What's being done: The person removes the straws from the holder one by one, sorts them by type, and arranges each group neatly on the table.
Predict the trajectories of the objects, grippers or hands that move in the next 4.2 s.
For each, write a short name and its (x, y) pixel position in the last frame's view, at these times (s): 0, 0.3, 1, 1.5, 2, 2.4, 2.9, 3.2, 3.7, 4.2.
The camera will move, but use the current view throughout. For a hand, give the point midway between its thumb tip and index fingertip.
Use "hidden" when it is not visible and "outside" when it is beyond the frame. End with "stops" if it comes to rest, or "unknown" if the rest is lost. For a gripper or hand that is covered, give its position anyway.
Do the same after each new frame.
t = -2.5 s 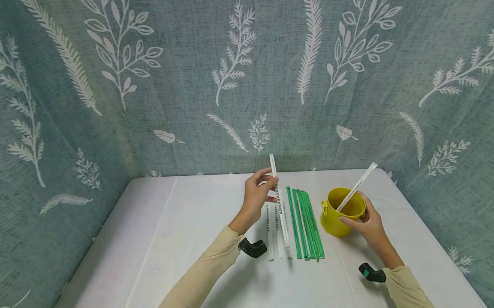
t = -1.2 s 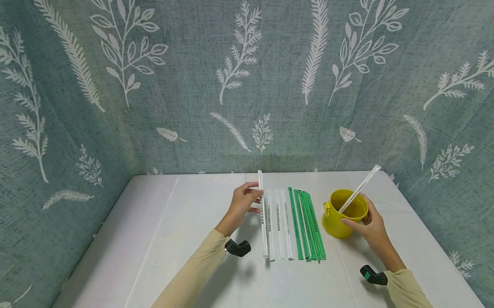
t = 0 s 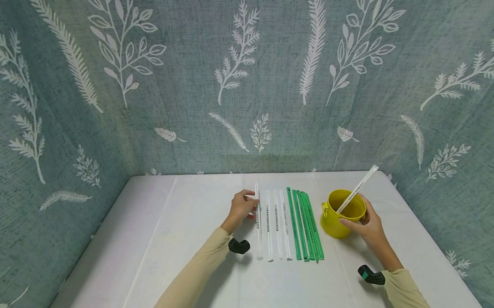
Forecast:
left hand: (251, 196) (252, 199) (252, 200) (256, 195) (266, 190) (276, 186) (293, 181) (306, 178) (323, 179) (342, 184)

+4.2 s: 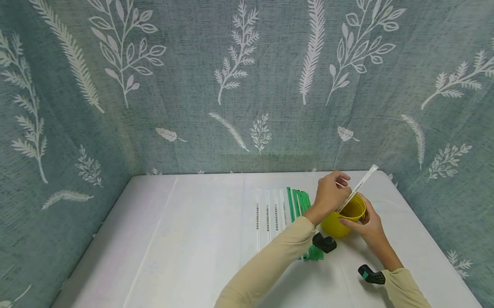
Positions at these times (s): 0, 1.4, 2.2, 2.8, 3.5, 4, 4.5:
white paper-wrapped straw: (356, 191) (359, 193) (351, 186) (341, 179) (323, 171) (314, 176) (295, 184)
left hand: (342, 184) (350, 194) (344, 182) (331, 172) (309, 160) (301, 163) (284, 170)

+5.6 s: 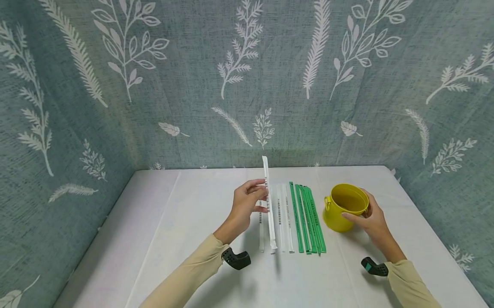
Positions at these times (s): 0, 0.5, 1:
white paper-wrapped straw: (269, 204) (260, 209) (254, 207)
left hand: (260, 185) (252, 191) (246, 191)

